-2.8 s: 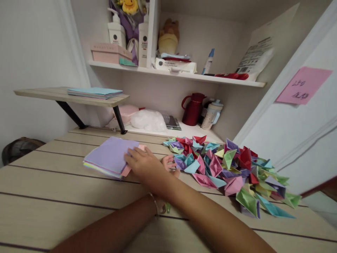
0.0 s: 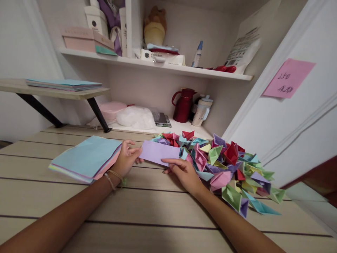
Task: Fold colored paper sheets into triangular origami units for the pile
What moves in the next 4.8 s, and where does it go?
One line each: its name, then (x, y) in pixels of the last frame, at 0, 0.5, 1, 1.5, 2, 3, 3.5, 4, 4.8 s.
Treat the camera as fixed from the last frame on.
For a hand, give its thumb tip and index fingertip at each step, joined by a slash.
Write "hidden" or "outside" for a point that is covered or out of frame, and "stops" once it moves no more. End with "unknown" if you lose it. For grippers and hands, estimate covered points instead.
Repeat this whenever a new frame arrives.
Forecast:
purple paper sheet: (159, 153) (154, 157) (156, 154) (159, 154) (161, 159) (161, 162) (161, 161) (164, 169) (165, 179)
left hand: (144, 151)/(137, 146) (154, 170)/(158, 159) (153, 163)/(151, 151) (153, 160)/(153, 168) (154, 166)/(157, 153) (155, 168)/(154, 153) (155, 166)/(154, 165) (155, 168)/(154, 168) (157, 169)/(159, 172)
right hand: (170, 165)/(165, 155) (164, 178)/(157, 166) (168, 165)/(169, 157) (164, 170)/(166, 168) (163, 176)/(163, 156) (170, 161)/(167, 169) (167, 168)/(168, 168) (166, 172)/(170, 174) (165, 173)/(158, 166)

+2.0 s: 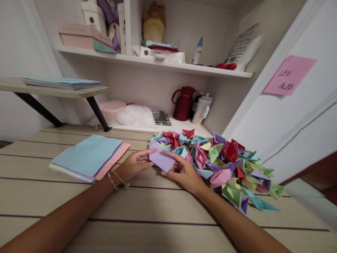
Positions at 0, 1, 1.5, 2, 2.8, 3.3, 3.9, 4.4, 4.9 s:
purple paper sheet: (161, 157) (162, 160) (162, 159) (165, 167) (166, 177) (162, 180) (160, 165) (163, 163) (158, 166)
left hand: (155, 165)/(158, 152) (156, 167)/(155, 151) (155, 165)/(154, 163) (156, 167)/(155, 167) (158, 168)/(159, 170) (157, 168)/(157, 161) (156, 169)/(158, 159) (155, 164)/(157, 162) (152, 158)/(155, 156)
right hand: (164, 174)/(164, 154) (171, 159)/(168, 168) (168, 166)/(169, 166) (167, 170)/(171, 172) (165, 172)/(159, 165) (166, 183)/(157, 169) (164, 176)/(162, 154) (169, 166)/(165, 156) (171, 161)/(168, 156)

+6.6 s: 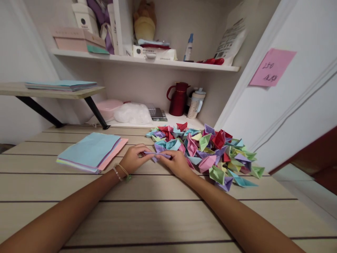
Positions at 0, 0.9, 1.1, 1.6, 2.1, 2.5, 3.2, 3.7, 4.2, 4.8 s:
left hand: (154, 156)/(154, 156) (155, 159)/(159, 155) (155, 160)/(158, 153) (154, 160)/(157, 151) (156, 163)/(158, 151) (155, 158)/(158, 151) (156, 154)/(155, 149) (156, 157)/(155, 150) (158, 156)/(157, 156) (160, 161)/(160, 152)
right hand: (159, 157)/(157, 158) (160, 155)/(160, 148) (159, 156)/(158, 148) (159, 159)/(157, 148) (157, 160)/(157, 150) (159, 157)/(156, 148) (161, 155)/(162, 149) (158, 160)/(156, 149) (163, 154)/(161, 160) (162, 160)/(158, 161)

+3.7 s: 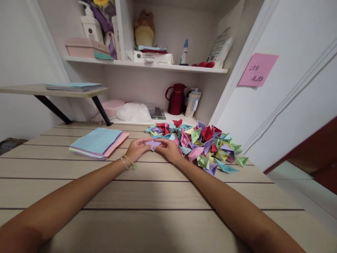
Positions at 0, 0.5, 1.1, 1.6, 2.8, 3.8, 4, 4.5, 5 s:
right hand: (154, 149)/(153, 141) (158, 144)/(157, 149) (158, 149)/(155, 150) (158, 150)/(154, 147) (157, 148)/(157, 145) (156, 148)/(156, 149) (155, 149)/(155, 148) (159, 144)/(159, 145) (155, 147)/(155, 145)

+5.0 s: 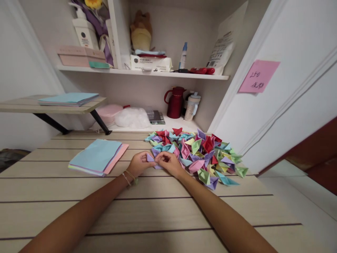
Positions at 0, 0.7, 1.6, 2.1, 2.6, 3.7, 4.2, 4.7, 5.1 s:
purple paper sheet: (153, 161) (157, 151) (156, 151) (156, 151) hidden hidden hidden hidden hidden
light blue paper sheet: (96, 154) (96, 154) (96, 150) (141, 155) (148, 157) (152, 154) (153, 146) (150, 149) (153, 150)
left hand: (156, 165)/(152, 159) (153, 154)/(150, 151) (117, 153)/(110, 149) (139, 156)/(140, 155) (143, 160)/(144, 154) (144, 154)/(138, 149) (145, 151)/(134, 144) (148, 151)/(134, 142) (150, 153)/(134, 142)
right hand: (156, 161)/(155, 159) (160, 156)/(160, 151) (171, 151)/(171, 145) (161, 157)/(168, 142) (160, 164)/(161, 158) (157, 159)/(159, 159) (161, 152)/(161, 145) (158, 156)/(167, 140) (157, 156)/(171, 139)

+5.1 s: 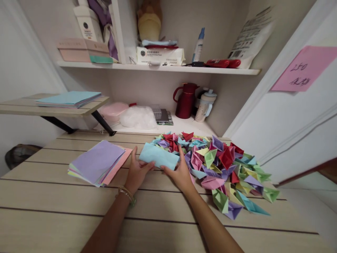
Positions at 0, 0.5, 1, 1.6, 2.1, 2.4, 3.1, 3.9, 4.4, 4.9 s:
light blue paper sheet: (159, 157) (161, 156) (155, 156) (155, 154) (153, 154) (153, 152) (157, 170) (160, 158) (156, 154) (157, 155)
left hand: (155, 163)/(138, 148) (155, 163)/(146, 150) (144, 156)/(139, 154) (157, 169)/(155, 164) (155, 165)/(154, 163) (153, 163)/(151, 160) (148, 158)/(154, 160) (158, 173)/(158, 157) (155, 165)/(154, 158) (153, 161)/(151, 153)
right hand: (164, 167)/(181, 146) (164, 167)/(180, 146) (167, 163)/(168, 151) (163, 168)/(162, 165) (166, 162)/(166, 164) (166, 163)/(168, 159) (164, 168)/(169, 150) (164, 168)/(163, 164) (162, 167)/(163, 167) (166, 164)/(167, 161)

